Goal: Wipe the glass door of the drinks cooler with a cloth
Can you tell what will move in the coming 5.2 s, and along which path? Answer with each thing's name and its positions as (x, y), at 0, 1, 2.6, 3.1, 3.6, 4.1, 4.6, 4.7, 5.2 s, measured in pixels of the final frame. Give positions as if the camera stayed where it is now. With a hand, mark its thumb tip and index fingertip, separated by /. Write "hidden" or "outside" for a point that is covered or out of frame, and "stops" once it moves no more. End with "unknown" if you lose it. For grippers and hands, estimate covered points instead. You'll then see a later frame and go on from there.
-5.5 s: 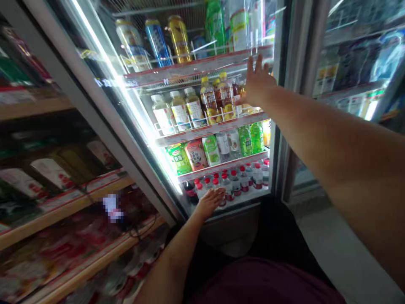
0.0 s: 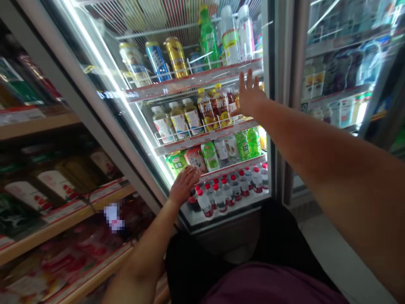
beige cleaning cloth: (189, 176) (151, 106) (218, 60) (217, 68) (222, 95) (227, 121) (231, 141) (232, 142) (233, 155)
left hand: (190, 183)/(200, 175) (169, 116)/(163, 102) (178, 136)/(169, 121) (179, 137)/(171, 122) (180, 139)/(172, 122) stops

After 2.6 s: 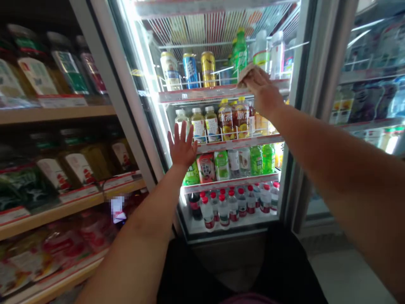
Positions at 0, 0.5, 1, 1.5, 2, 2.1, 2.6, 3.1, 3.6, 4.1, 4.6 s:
beige cleaning cloth: (251, 76) (248, 83) (247, 108) (247, 133) (248, 153) (248, 155) (247, 168) (245, 184) (242, 197) (250, 202) (256, 156)
right hand: (250, 90)/(242, 76) (247, 98)/(246, 83) (247, 120)/(244, 110) (250, 144)/(243, 137) (252, 161)/(244, 156) (253, 164)/(244, 160) (254, 177)/(243, 173) (254, 190)/(241, 187) (256, 202)/(239, 202) (261, 204)/(249, 205) (268, 163)/(252, 161)

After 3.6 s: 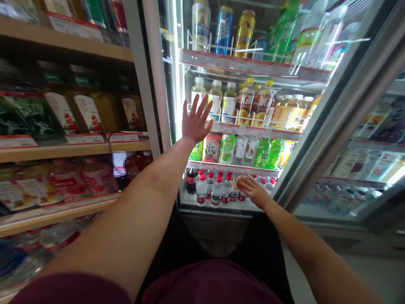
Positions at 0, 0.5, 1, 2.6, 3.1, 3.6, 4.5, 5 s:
beige cleaning cloth: (239, 183) (245, 190) (266, 148) hidden outside (292, 14) (248, 40) (242, 52)
right hand: (251, 191)/(235, 187) (255, 194)/(243, 192) (275, 158)/(261, 151) unknown

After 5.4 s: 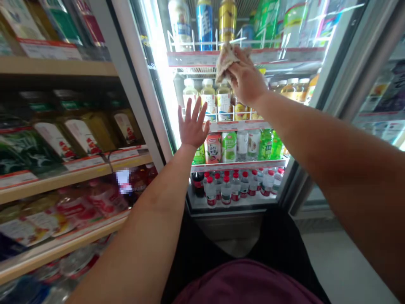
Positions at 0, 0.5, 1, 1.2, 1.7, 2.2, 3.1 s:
beige cleaning cloth: (227, 62) (225, 90) (230, 113) (230, 122) (235, 155) (246, 165) (289, 117)
right hand: (227, 77)/(219, 68) (228, 102)/(220, 98) (233, 125)/(220, 118) (234, 133)/(221, 128) (243, 159)/(229, 157) (257, 166)/(246, 168) (291, 117)/(288, 113)

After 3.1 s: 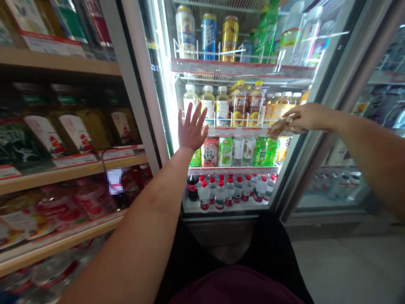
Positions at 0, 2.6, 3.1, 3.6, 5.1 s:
beige cleaning cloth: (283, 127) (229, 33) (229, 42) (229, 57) (226, 127)
right hand: (285, 127)/(282, 123) (221, 38)/(225, 34) (213, 58)/(222, 28) (218, 74)/(208, 66) (222, 138)/(212, 135)

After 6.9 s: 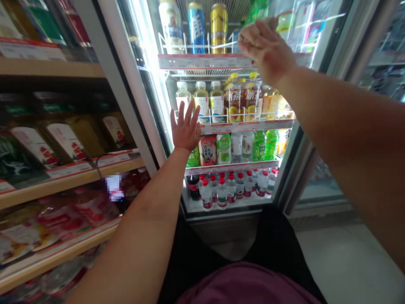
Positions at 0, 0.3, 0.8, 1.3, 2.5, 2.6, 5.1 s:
beige cleaning cloth: (256, 34) (267, 29) (284, 22) hidden (260, 162) (257, 161) hidden
right hand: (251, 53)/(238, 46) (269, 34)/(284, 48) (282, 31)/(291, 50) (287, 75)/(300, 40) (262, 168)/(250, 166) (259, 167)/(247, 167) unknown

